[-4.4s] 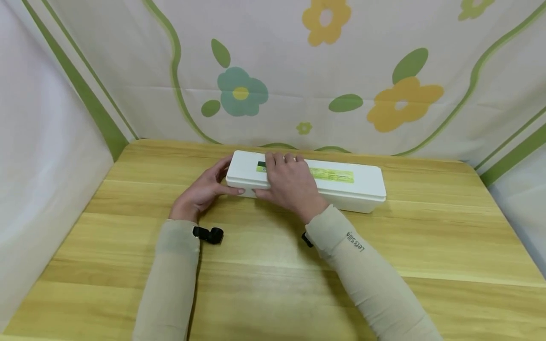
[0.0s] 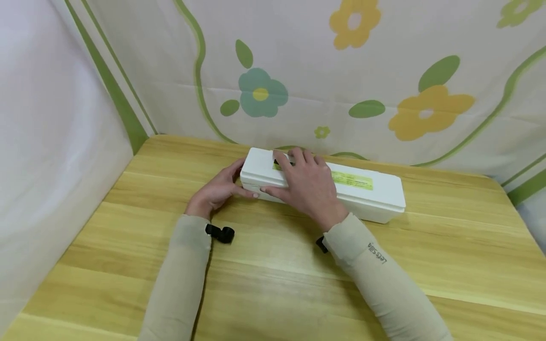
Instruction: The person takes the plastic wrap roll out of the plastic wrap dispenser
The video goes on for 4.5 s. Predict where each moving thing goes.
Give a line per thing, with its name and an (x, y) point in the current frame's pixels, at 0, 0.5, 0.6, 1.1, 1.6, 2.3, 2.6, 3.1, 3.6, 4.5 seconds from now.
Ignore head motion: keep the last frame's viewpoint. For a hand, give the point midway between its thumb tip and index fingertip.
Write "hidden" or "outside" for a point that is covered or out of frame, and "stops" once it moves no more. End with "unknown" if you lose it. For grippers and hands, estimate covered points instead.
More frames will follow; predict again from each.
right hand: (269, 173) (292, 177) (300, 178) (322, 183) (342, 187) (354, 190) stops

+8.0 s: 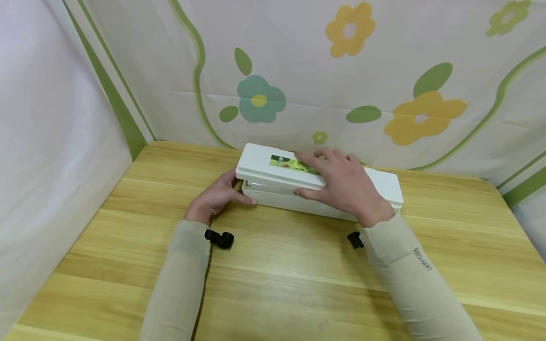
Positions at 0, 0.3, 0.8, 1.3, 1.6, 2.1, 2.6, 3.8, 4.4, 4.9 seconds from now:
white dispenser lid with green label: (319, 171) (339, 166) (383, 167) (417, 175) (424, 178) (422, 190) (417, 198) stops
right hand: (296, 175) (318, 168) (364, 169) (396, 173) (404, 171) (401, 186) (394, 195) (395, 195) (397, 191) (370, 203)

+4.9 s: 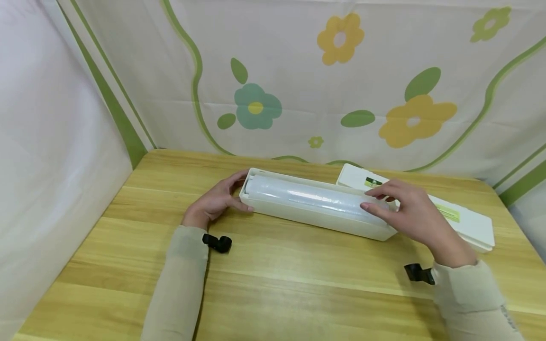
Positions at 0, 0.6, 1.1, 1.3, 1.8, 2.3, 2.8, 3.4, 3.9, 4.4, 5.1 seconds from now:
right hand: (366, 204) (362, 209) (358, 208) (356, 209) (357, 207) (356, 207) (356, 205) (359, 202) (355, 199) (346, 203) (343, 205)

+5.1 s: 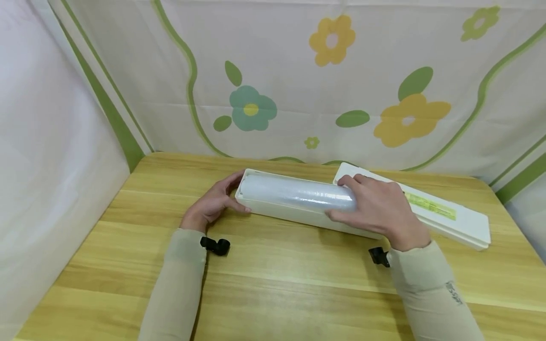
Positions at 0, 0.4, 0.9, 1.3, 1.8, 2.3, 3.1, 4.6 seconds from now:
plastic wrap roll: (316, 194) (315, 194) (316, 194) (315, 193) (316, 193) (316, 192) (321, 190) (362, 243)
right hand: (338, 204) (334, 210) (336, 208) (331, 205) (332, 203) (333, 201) (342, 199) (391, 252)

